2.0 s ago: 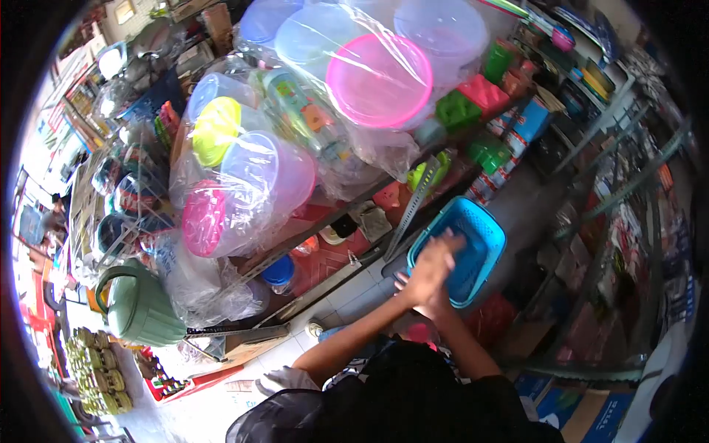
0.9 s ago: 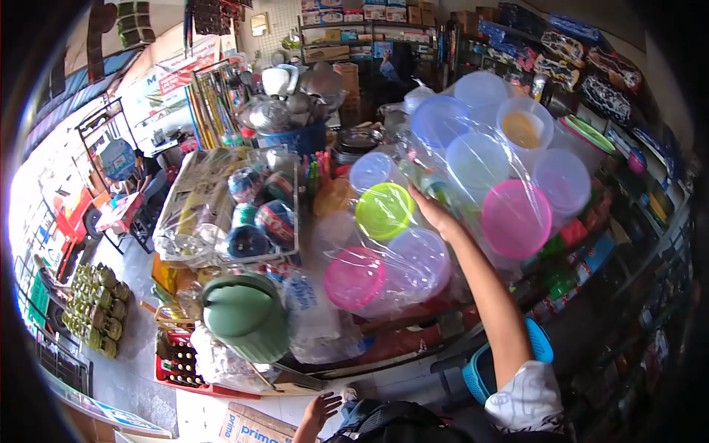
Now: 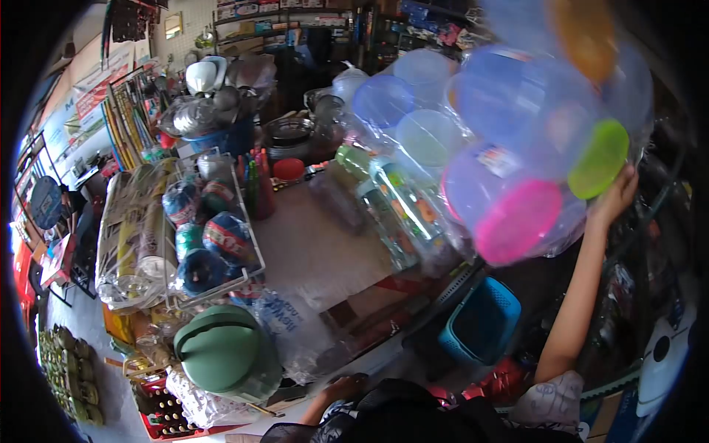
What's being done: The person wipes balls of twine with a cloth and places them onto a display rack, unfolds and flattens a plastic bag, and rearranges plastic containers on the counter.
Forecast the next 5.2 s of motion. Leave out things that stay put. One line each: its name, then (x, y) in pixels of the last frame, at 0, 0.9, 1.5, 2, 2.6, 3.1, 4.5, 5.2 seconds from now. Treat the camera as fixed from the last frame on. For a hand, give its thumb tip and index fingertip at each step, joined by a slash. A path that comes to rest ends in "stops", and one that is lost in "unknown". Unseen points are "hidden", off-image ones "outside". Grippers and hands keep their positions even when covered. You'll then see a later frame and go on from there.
wrapped pack of small plastic containers: (545, 133) (526, 304) (498, 314) (486, 322) (499, 317) stops
wrapped pack of large plastic containers: (423, 120) (423, 120) (423, 120) (423, 120) (423, 120) (423, 120) (457, 135) (588, 217)
left hand: (359, 384)/(361, 376) (491, 328)/(495, 327) (496, 305)/(476, 313) (478, 327)/(471, 322) (478, 311)/(480, 311) (440, 346)/(435, 341) (446, 197)/(481, 199) (574, 284)/(578, 289)
right hand: (629, 169)/(621, 158) (549, 335)/(539, 329) (521, 340)/(511, 340) (501, 356)/(496, 356) (529, 267)/(533, 262) (509, 192)/(502, 190) (558, 128)/(526, 115) (659, 306)/(658, 271)

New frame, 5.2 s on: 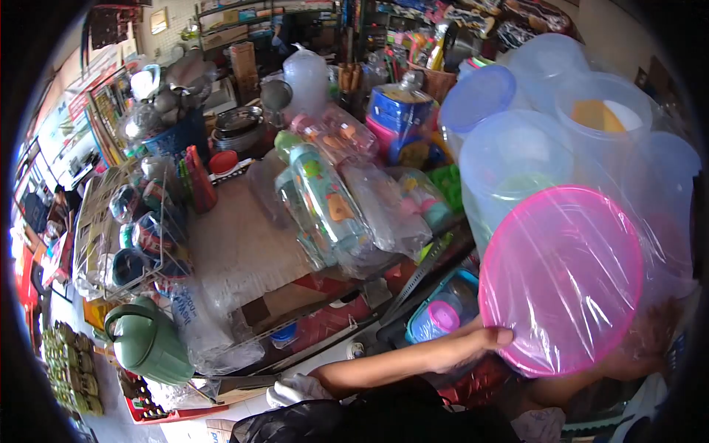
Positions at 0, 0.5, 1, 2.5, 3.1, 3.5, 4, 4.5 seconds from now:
wrapped pack of large plastic containers: (571, 210) (533, 281) (480, 322) hidden hidden (469, 316) stops
bundle of colorful plastic utensils: (198, 179) (198, 179) (198, 179) (198, 179) (194, 165) (239, 153) (482, 328) (507, 397)
left hand: (505, 331)/(523, 330) (497, 270)/(502, 261) (458, 301)/(457, 289) (255, 406)/(250, 403) (238, 420)/(236, 420) (183, 422)/(185, 418) (159, 131)/(160, 128) (233, 163)/(221, 154)
right hand: (655, 364)/(664, 306) (579, 320)/(577, 299) (495, 358)/(496, 343) (187, 200)/(199, 170) (177, 188)/(199, 161) (208, 177)/(268, 138) (473, 326)/(530, 328) (498, 407)/(537, 429)

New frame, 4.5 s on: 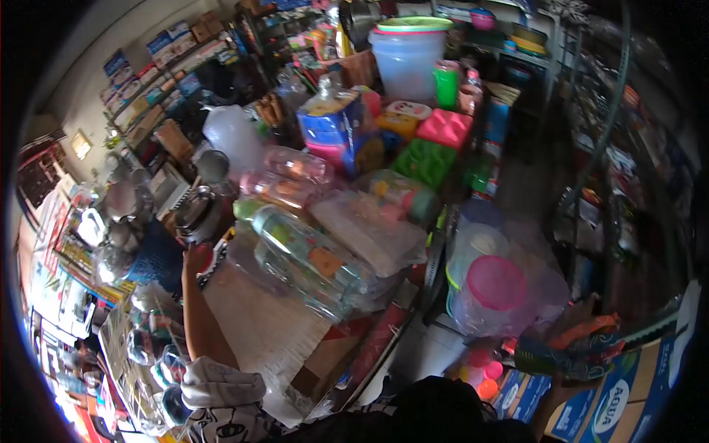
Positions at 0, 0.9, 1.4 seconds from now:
bundle of colorful plastic utensils: (565, 349) (560, 355) (558, 421)
small red-lidded jar: (202, 258) (378, 194) (579, 336)
left hand: (211, 252)/(195, 249) (369, 221)/(366, 153) (549, 345)/(577, 330)
right hand: (560, 366)/(604, 366) (533, 375)/(589, 373) outside/(571, 439)

